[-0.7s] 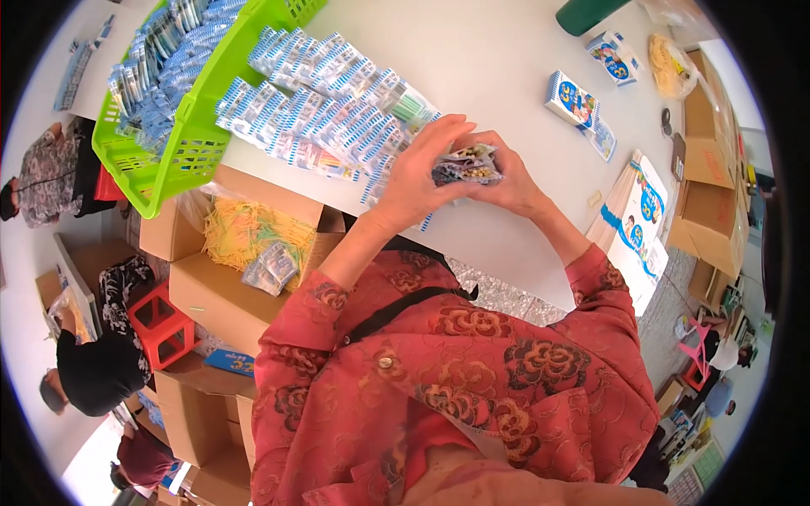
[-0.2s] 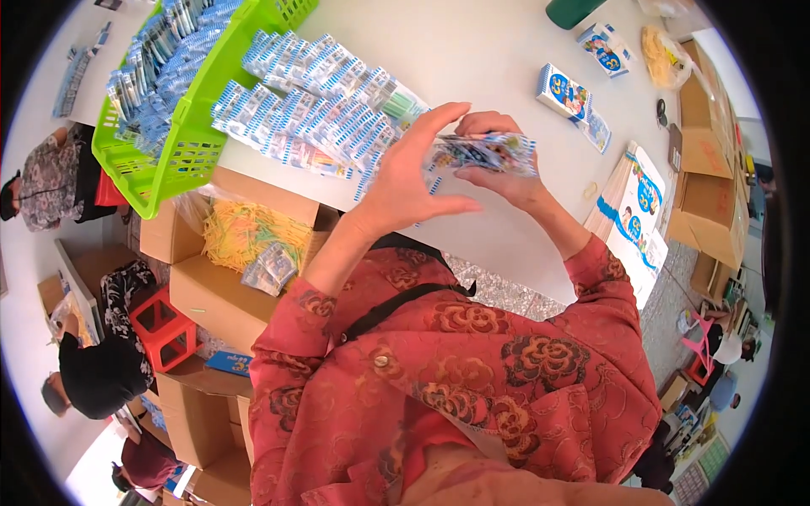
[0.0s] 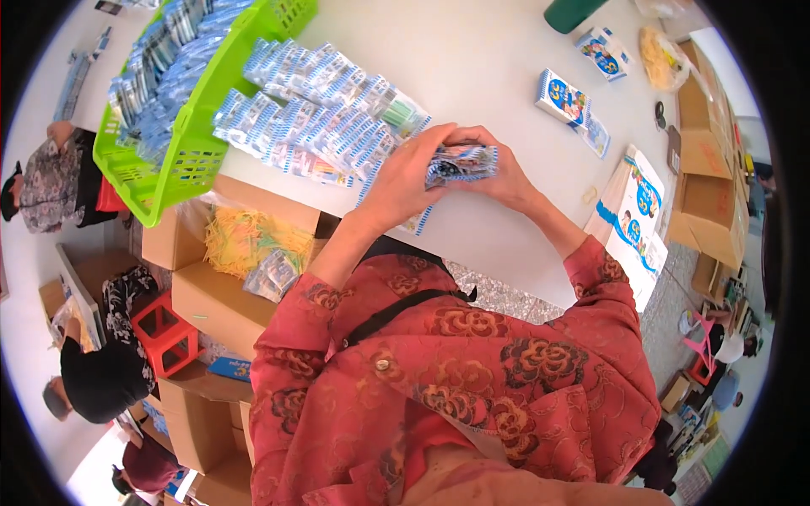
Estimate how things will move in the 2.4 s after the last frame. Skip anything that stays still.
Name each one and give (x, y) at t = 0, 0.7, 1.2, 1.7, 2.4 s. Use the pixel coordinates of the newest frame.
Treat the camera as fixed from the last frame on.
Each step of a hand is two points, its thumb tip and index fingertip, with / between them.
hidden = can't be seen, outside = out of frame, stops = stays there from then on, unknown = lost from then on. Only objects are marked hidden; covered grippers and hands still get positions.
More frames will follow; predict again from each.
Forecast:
bundle of blue and white plastic packets: (462, 164) (449, 147) (372, 121) (204, 126) (112, 111)
left hand: (449, 189)/(448, 127) (450, 182)/(437, 95) (395, 178)/(354, 101) (243, 167)/(206, 130) (124, 132)/(101, 131)
right hand: (450, 184)/(449, 142) (441, 166)/(439, 130) (356, 151)/(361, 104) (197, 158)/(183, 110) (112, 117)/(119, 91)

